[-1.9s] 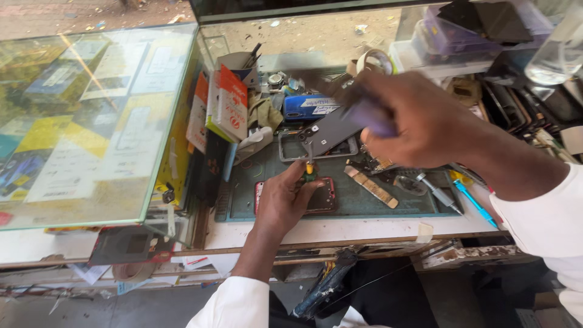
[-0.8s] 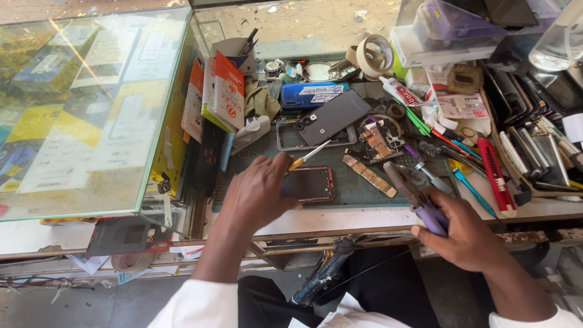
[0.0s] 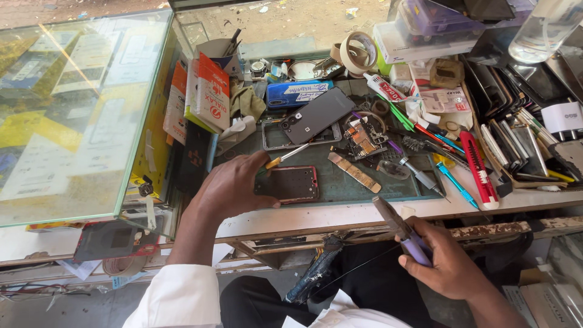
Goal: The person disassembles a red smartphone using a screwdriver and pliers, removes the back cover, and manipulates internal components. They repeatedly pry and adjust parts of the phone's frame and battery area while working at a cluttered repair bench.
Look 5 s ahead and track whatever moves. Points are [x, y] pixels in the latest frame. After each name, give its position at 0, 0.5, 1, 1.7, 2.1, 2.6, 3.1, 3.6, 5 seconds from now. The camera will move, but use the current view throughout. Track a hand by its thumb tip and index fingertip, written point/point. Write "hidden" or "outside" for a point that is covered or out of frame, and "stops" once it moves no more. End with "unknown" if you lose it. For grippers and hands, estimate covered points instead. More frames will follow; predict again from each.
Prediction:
red phone frame: [278, 186] [282, 166] [277, 162] [282, 183] stops
green and yellow screwdriver: [274, 163] [257, 146] [247, 143] [277, 162] [287, 134] [290, 142] [298, 147] stops
purple-handled pliers: [407, 237] [396, 244] [385, 251] [387, 253] [387, 255] [384, 259] [429, 220] [371, 75] [330, 120]
left hand: [274, 207]/[265, 155] [273, 191]/[262, 147] [264, 184]/[252, 158] [283, 203]/[273, 158] [298, 142]/[299, 145] [302, 144]/[302, 146] [312, 153]/[308, 157] stops
right hand: [399, 261]/[400, 239] [389, 270]/[387, 252] [381, 274]/[378, 252] [381, 278]/[378, 255] [382, 280]/[379, 257] [380, 283]/[377, 261] [420, 233]/[420, 206] [362, 127]/[352, 98] [354, 134]/[346, 107]

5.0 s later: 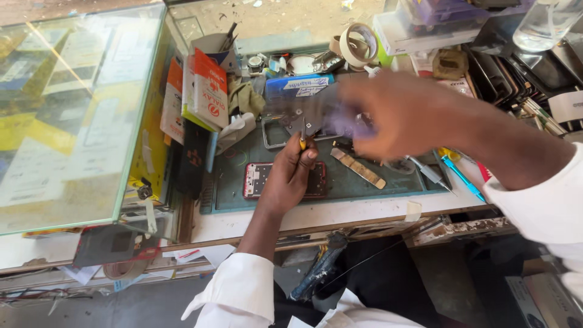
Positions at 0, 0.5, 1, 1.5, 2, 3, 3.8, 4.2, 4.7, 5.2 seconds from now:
red phone frame: [285, 180] [285, 180] [285, 180] [285, 180] [285, 180] [285, 180] [285, 180] [285, 180] [280, 161] [277, 157]
green and yellow screwdriver: [302, 145] [302, 145] [265, 137] [304, 143] [312, 148] [313, 147] [272, 137] [282, 155] [262, 148] [243, 160]
purple-handled pliers: [332, 115] [331, 118] [398, 103] [388, 88] [382, 79] [352, 111] [419, 118] [451, 126] [464, 194] [428, 221]
left hand: [314, 149]/[312, 154] [314, 149]/[311, 155] [275, 139]/[282, 141] [320, 150]/[316, 153] [326, 153]/[321, 156] [326, 152]/[324, 154] [282, 141]/[292, 139] [293, 173]/[278, 166] [279, 187]/[265, 146] [273, 182]/[258, 157]
right hand: [357, 129]/[348, 102] [358, 133]/[346, 110] [399, 146]/[405, 119] [397, 127]/[409, 102] [363, 117]/[370, 91] [359, 124]/[359, 100] [417, 157]/[429, 130] [438, 164]/[444, 140] [445, 228]/[449, 206] [413, 247]/[416, 217]

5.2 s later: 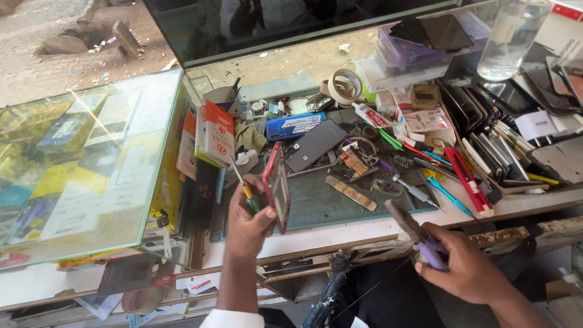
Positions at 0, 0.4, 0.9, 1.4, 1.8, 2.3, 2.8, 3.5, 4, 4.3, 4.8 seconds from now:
red phone frame: [277, 187] [276, 193] [265, 211] [288, 200] [289, 204] [279, 206] [278, 208] [290, 204] [310, 204] [318, 202] [321, 201]
green and yellow screwdriver: [248, 191] [246, 206] [236, 219] [256, 209] [244, 222] [233, 214] [232, 215] [251, 221] [262, 222] [273, 224] [277, 227]
purple-handled pliers: [422, 239] [377, 233] [289, 218] [296, 227] stops
left hand: [274, 209]/[261, 188] [290, 218]/[261, 176] [279, 227]/[256, 187] [302, 209]/[275, 189] [277, 221]/[266, 190] [279, 210]/[261, 188] [278, 210]/[260, 188] [285, 218]/[276, 189] [301, 222]/[291, 196] [309, 224]/[302, 196] [312, 226]/[305, 198]
right hand: [416, 268]/[417, 238] [389, 255]/[389, 213] [321, 226]/[308, 191] [307, 223]/[300, 192] [311, 210]/[294, 193] [301, 218]/[281, 211] [300, 218]/[280, 211] [308, 215]/[290, 194] [330, 215]/[301, 216] [336, 209]/[315, 222] [339, 208]/[317, 220]

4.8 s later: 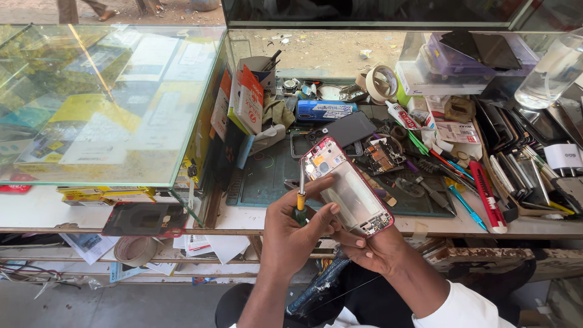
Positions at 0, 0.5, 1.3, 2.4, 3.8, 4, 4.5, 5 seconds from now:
red phone frame: [346, 186] [347, 191] [322, 188] [314, 206] [309, 212] [312, 200] [294, 197] [288, 195]
green and yellow screwdriver: [301, 201] [298, 198] [279, 203] [256, 193] [253, 197] [255, 209] [251, 205] [253, 185]
purple-handled pliers: [367, 189] [367, 189] [367, 189] [367, 189] [367, 189] [367, 189] [341, 192] [365, 178]
left hand: [336, 207]/[332, 179] [334, 203]/[326, 179] [310, 204]/[306, 193] [285, 190]/[279, 166] [279, 189]/[282, 185] [281, 201]/[288, 195] [281, 207]/[277, 200] [268, 192]/[263, 184]
right hand: [356, 198]/[332, 206] [357, 201]/[328, 212] [344, 192]/[338, 164] [342, 199]/[318, 189] [336, 216]/[318, 191] [333, 206]/[324, 176] [343, 206]/[344, 175] [372, 217]/[372, 172]

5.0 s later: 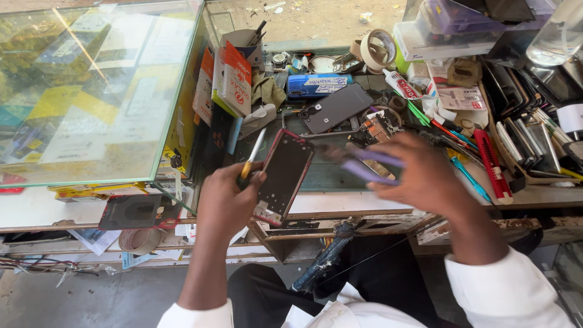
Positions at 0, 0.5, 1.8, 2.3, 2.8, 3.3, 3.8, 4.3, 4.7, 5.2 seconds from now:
red phone frame: [282, 178] [303, 168] stops
green and yellow screwdriver: [246, 169] [294, 135] [302, 134] [307, 138] [309, 140] [309, 141] [296, 137] [305, 137] [309, 138] [294, 133]
purple-handled pliers: [355, 159] [433, 165] [448, 173] [424, 75] [334, 103] [331, 106] [362, 58] [370, 38] [351, 101] [368, 63]
left hand: [262, 176]/[257, 167] [299, 154]/[302, 148] [317, 127]/[321, 141] [324, 129]/[318, 150] [326, 129]/[318, 150] [326, 131]/[316, 152] [309, 127]/[309, 145] [320, 130]/[316, 148] [325, 131]/[317, 148] [308, 125]/[307, 144]
right hand: [371, 194]/[370, 148] [442, 204]/[456, 163] [447, 205]/[456, 172] [405, 102]/[400, 65] [367, 120]/[364, 97] [356, 121]/[356, 99] [378, 106]/[388, 74] [364, 87]/[372, 54] [360, 122]/[358, 93] [382, 115]/[385, 84]

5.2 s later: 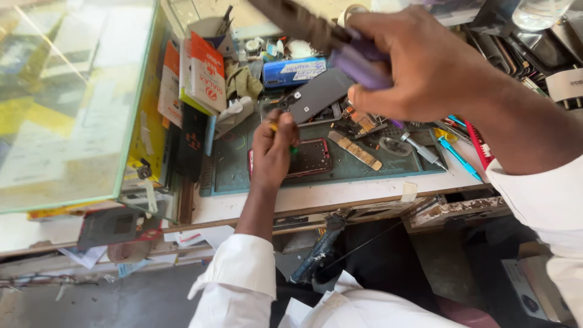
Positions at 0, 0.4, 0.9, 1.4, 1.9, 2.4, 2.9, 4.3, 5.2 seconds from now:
green and yellow screwdriver: [274, 127] [278, 126] [289, 127] [287, 127] [280, 125] [240, 130] [237, 139] [308, 141] [285, 133]
purple-handled pliers: [339, 46] [321, 58] [345, 34] [323, 72] [366, 38] [416, 72] [452, 119] [365, 75] [411, 103]
left hand: [287, 117]/[289, 136] [293, 117]/[292, 136] [303, 119]/[301, 135] [302, 120]/[299, 137] [293, 117]/[293, 135] [257, 119]/[261, 133] [255, 132]/[257, 152] [329, 130]/[317, 157] [299, 123]/[306, 145]
right hand: [361, 101]/[362, 66] [356, 96]/[364, 67] [338, 94]/[335, 74] [341, 114]/[342, 93] [367, 100]/[375, 68] [417, 115]/[425, 87] [444, 158]/[455, 136] [352, 119]/[353, 93] [406, 138]/[422, 113]

